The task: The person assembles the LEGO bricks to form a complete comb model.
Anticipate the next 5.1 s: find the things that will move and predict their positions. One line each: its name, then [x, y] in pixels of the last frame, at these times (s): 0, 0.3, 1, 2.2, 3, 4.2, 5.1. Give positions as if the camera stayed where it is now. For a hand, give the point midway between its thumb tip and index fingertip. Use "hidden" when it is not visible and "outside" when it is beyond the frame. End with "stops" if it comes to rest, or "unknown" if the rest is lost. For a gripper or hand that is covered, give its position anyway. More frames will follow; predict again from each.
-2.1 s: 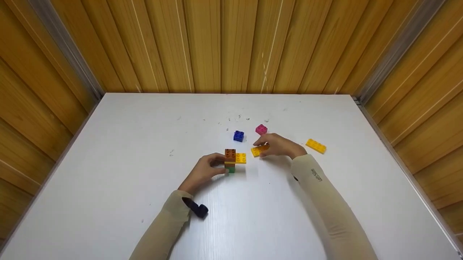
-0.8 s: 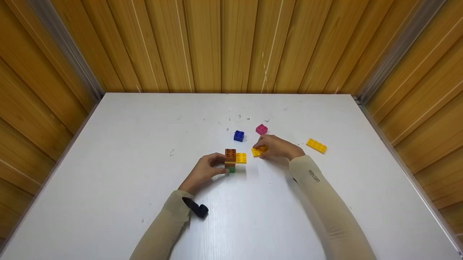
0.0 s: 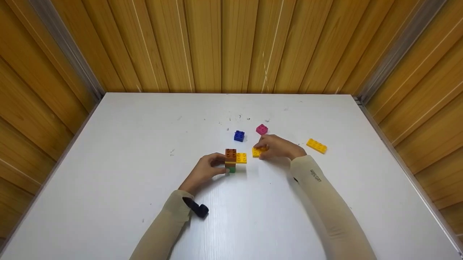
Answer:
long yellow LEGO plate: [262, 152] [262, 151] [260, 148] [251, 144] [243, 147] [236, 151] [235, 151]
right hand: [259, 156] [260, 155] [260, 152] [249, 148] [242, 151] [235, 155] [235, 156]

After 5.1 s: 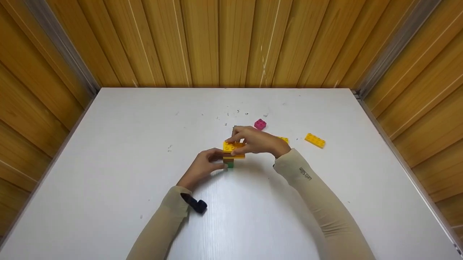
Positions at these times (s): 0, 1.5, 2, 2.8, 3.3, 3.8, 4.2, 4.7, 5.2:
right hand: [233, 151] [234, 152] [234, 150] [248, 135] [257, 128] [264, 126] [264, 126] [264, 129] [261, 133]

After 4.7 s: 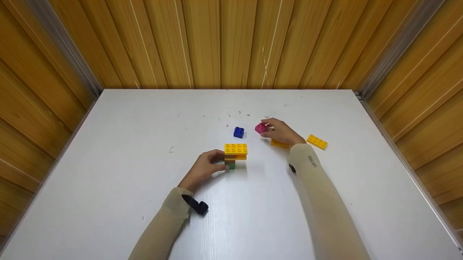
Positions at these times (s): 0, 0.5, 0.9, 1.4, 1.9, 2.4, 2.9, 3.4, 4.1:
pink square LEGO brick: [261, 129] [262, 133] [262, 135] [261, 135] [260, 135] [257, 135] [254, 134] [249, 133] [241, 136]
right hand: [265, 130] [262, 134] [261, 139] [261, 139] [260, 138] [257, 138] [253, 138] [249, 137] [241, 140]

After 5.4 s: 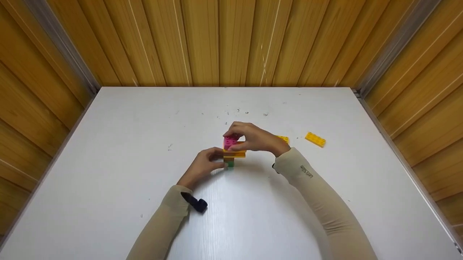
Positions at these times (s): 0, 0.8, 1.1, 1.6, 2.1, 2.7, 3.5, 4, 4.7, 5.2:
right hand: [231, 147] [230, 148] [230, 148] [231, 149] [231, 148] [245, 140] [278, 138] [280, 141] stops

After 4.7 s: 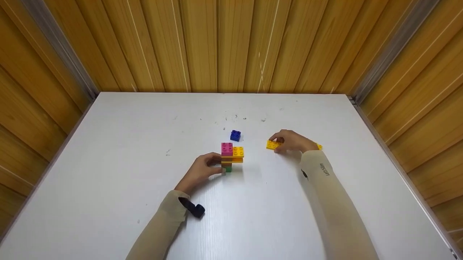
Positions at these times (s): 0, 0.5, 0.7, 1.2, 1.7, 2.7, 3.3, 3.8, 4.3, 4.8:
long yellow LEGO plate: [276, 145] [276, 145] [276, 145] [276, 145] [274, 146] [267, 141] [258, 139] [251, 139] [245, 137] [239, 140]
right hand: [276, 148] [277, 148] [276, 148] [276, 148] [274, 148] [268, 144] [258, 144] [251, 143] [245, 142] [239, 145]

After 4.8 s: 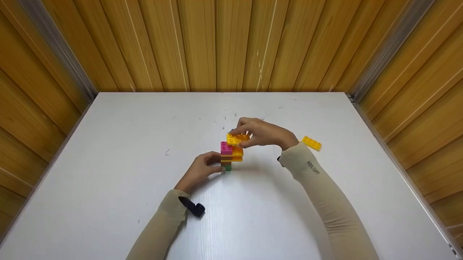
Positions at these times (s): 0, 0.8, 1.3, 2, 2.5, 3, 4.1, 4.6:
right hand: [238, 143] [232, 147] [232, 148] [231, 148] [232, 148] [233, 149] [242, 127] [243, 128]

